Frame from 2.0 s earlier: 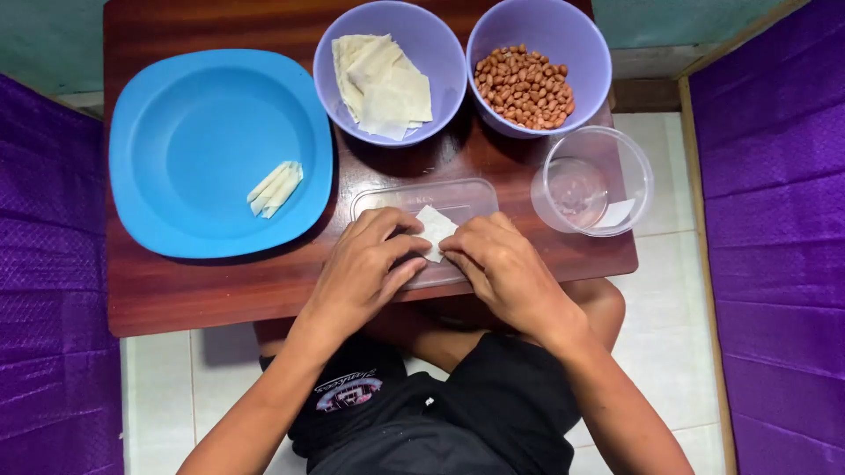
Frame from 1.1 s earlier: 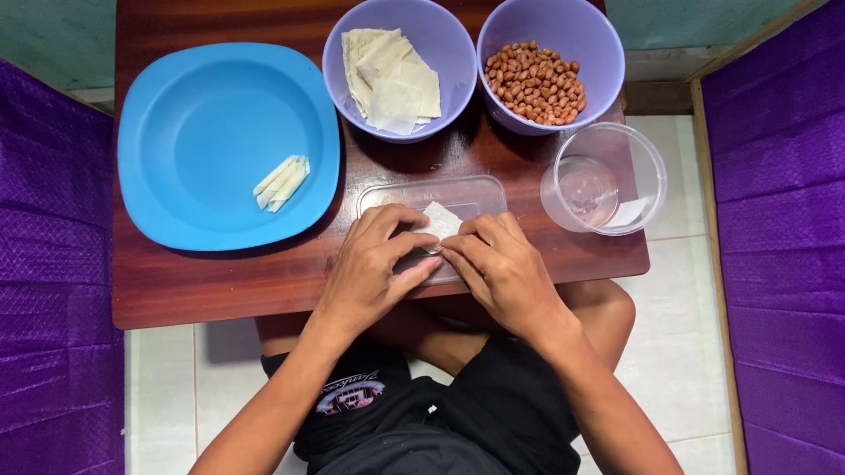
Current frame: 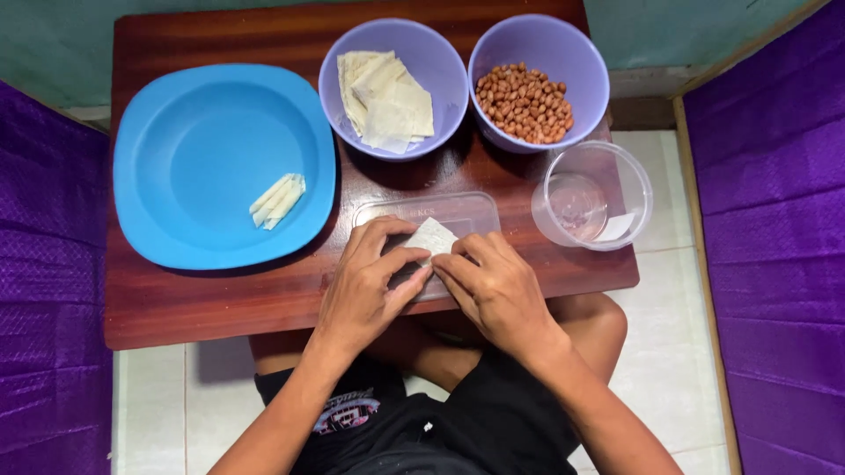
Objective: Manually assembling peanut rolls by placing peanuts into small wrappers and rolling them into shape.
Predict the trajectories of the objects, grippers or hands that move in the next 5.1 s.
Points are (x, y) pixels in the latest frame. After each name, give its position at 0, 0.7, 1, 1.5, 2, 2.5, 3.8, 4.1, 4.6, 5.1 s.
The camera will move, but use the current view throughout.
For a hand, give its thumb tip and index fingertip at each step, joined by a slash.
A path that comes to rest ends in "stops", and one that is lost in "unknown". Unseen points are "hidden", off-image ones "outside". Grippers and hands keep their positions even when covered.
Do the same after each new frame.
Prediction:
left hand: (430, 270)/(427, 256) (430, 269)/(427, 262) (429, 267)/(425, 260) (427, 264)/(422, 259) (427, 262)/(425, 257) (427, 259)/(425, 252) (427, 251)/(423, 246) (427, 249)/(421, 245) (424, 246)/(419, 240) (401, 233)/(405, 219)
right hand: (439, 268)/(436, 263) (434, 267)/(433, 259) (435, 264)/(438, 261) (432, 260)/(435, 259) (432, 256)/(436, 257) (436, 256)/(437, 255) (437, 248)/(437, 251) (438, 246)/(436, 247) (435, 244)/(433, 246) (431, 236)/(430, 235)

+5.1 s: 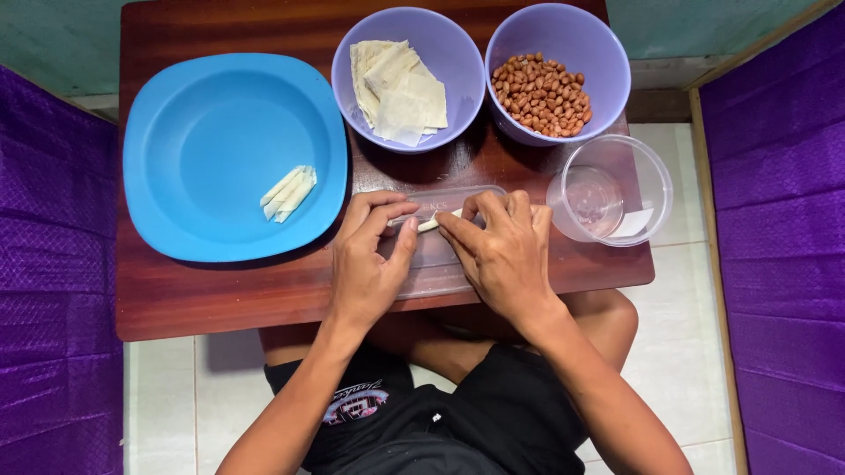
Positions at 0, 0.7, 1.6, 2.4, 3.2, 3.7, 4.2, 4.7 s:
small white wrapper (rolled into a stick): (438, 220) (468, 250) (457, 245) (467, 243) (550, 215) (528, 227) (502, 222) (490, 228)
left hand: (415, 218)/(418, 205) (466, 256)/(470, 231) (461, 251)/(459, 245) (469, 245)/(468, 244) (549, 214)/(550, 223) (525, 226)/(529, 228) (513, 234)/(506, 226) (504, 245)/(484, 234)
right hand: (444, 223)/(443, 223) (475, 248)/(463, 264) (466, 246)/(462, 243) (540, 227)/(532, 212) (578, 223)/(592, 208) (549, 237)/(541, 205) (523, 234)/(509, 227) (518, 250)/(498, 232)

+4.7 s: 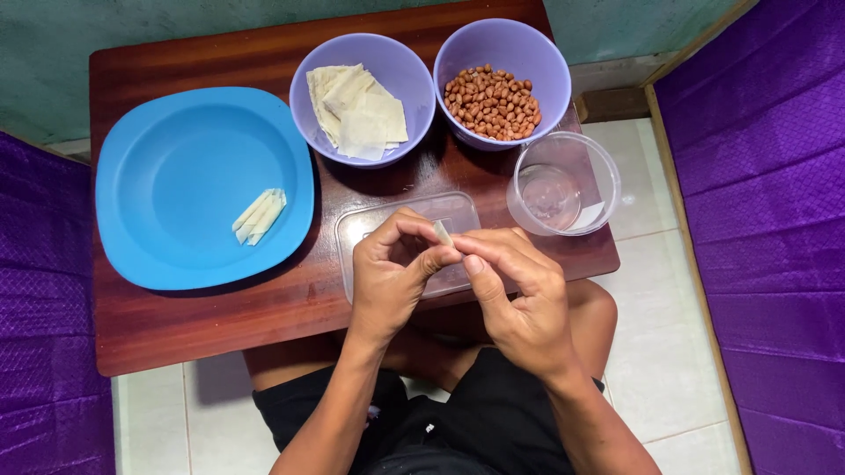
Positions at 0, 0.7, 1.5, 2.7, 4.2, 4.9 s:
small white wrapper (rolled into a stick): (444, 236) (439, 257) (438, 252) (466, 226) (422, 257) (356, 264)
left hand: (462, 251)/(443, 242) (463, 290)/(452, 230) (454, 268)/(450, 241) (442, 241)/(439, 227) (424, 267)/(422, 251) (362, 274)/(359, 261)
right hand: (468, 254)/(449, 239) (447, 265)/(432, 268) (451, 262)/(441, 271) (475, 226)/(457, 230) (428, 255)/(416, 265) (367, 274)/(360, 269)

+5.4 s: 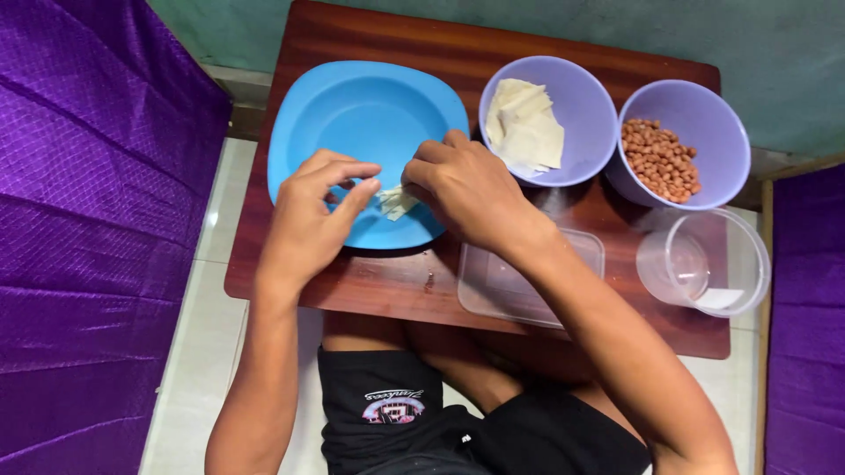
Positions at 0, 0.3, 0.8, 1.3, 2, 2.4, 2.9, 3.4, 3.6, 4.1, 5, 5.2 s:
small white wrapper (rolled into a stick): (392, 195) (385, 182) (383, 184) (383, 183) (385, 180) (399, 186) (419, 195) stops
left hand: (378, 184)/(380, 169) (376, 184)/(378, 175) (372, 186)/(374, 184) (372, 186)/(373, 189) (373, 177)/(375, 182) (466, 204)/(473, 189) (531, 284)/(535, 243) (538, 298)/(529, 247) (539, 299)/(534, 253) (535, 296)/(533, 251) (535, 156)/(538, 153) (523, 154)/(534, 147)
right hand: (418, 183)/(419, 187) (409, 158)/(408, 170) (397, 166)/(399, 174) (401, 169)/(400, 174) (406, 161)/(408, 169) (535, 192)/(525, 182) (556, 284)/(556, 260) (556, 285)/(564, 255) (558, 287)/(567, 259) (560, 279)/(566, 255) (588, 213)/(623, 154) (587, 215)/(625, 155)

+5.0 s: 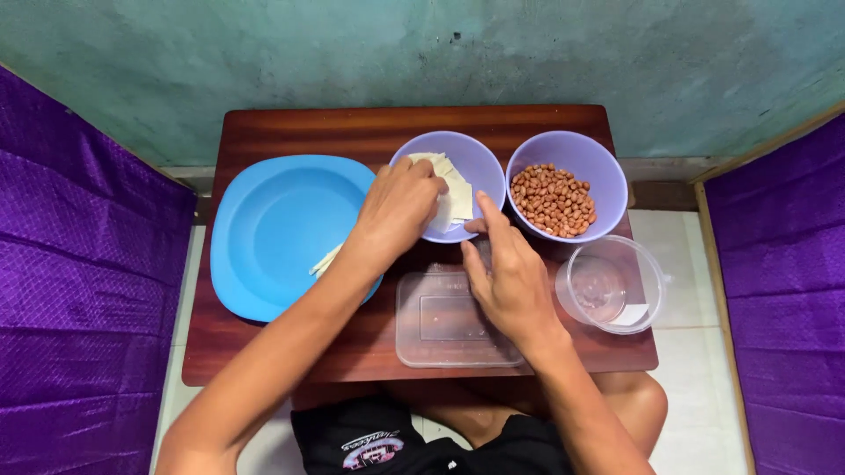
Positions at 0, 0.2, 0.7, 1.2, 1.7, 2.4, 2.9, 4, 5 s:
left hand: (434, 200)/(437, 197) (432, 197)/(439, 190) (435, 202)/(435, 201) (471, 293)/(480, 277) (467, 308)/(471, 275) (465, 314)/(459, 267) (461, 313)/(454, 261) (464, 320)/(459, 262) (464, 322)/(459, 264)
right hand: (469, 248)/(479, 195) (470, 249)/(483, 195) (468, 251)/(475, 200) (519, 294)/(497, 252) (491, 314)/(495, 287) (491, 314)/(493, 290) (483, 318)/(485, 296) (477, 315)/(484, 292) (475, 316)/(481, 294)

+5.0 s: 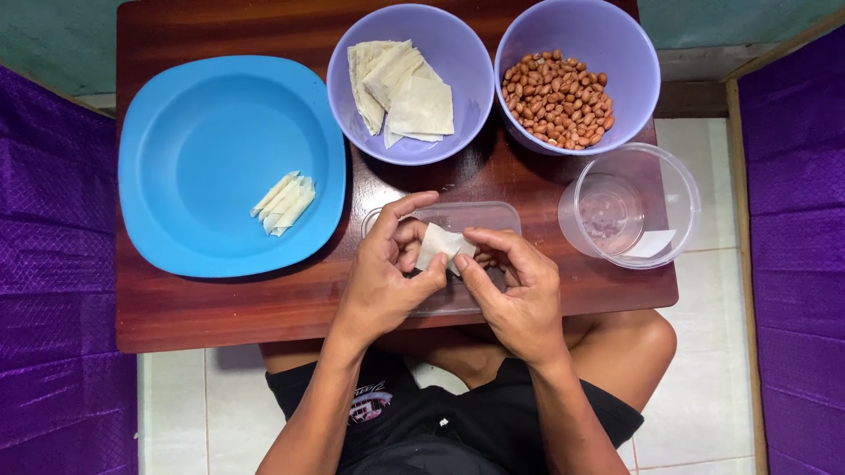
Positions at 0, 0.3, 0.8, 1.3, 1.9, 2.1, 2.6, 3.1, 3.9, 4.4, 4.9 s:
thin white square wrapper: (445, 248) (447, 246) (446, 247) (441, 247) (449, 251) (451, 254) (451, 265) (451, 273) (447, 271) (452, 265) (450, 279)
left hand: (443, 267)/(435, 199) (438, 266)/(425, 190) (438, 261)/(421, 190) (440, 265)/(430, 193) (450, 260)/(433, 193) (441, 252)/(432, 191) (412, 218)/(438, 199) (455, 279)/(449, 225) (441, 259)/(439, 247) (448, 276)/(439, 218) (442, 280)/(436, 203)
right hand: (455, 260)/(461, 234) (461, 257)/(469, 230) (459, 259)/(467, 232) (456, 260)/(465, 232) (460, 261)/(466, 232) (459, 261)/(465, 229) (481, 269)/(471, 250) (498, 246)/(490, 216) (467, 262)/(475, 239) (467, 261)/(474, 240) (454, 267)/(453, 263)

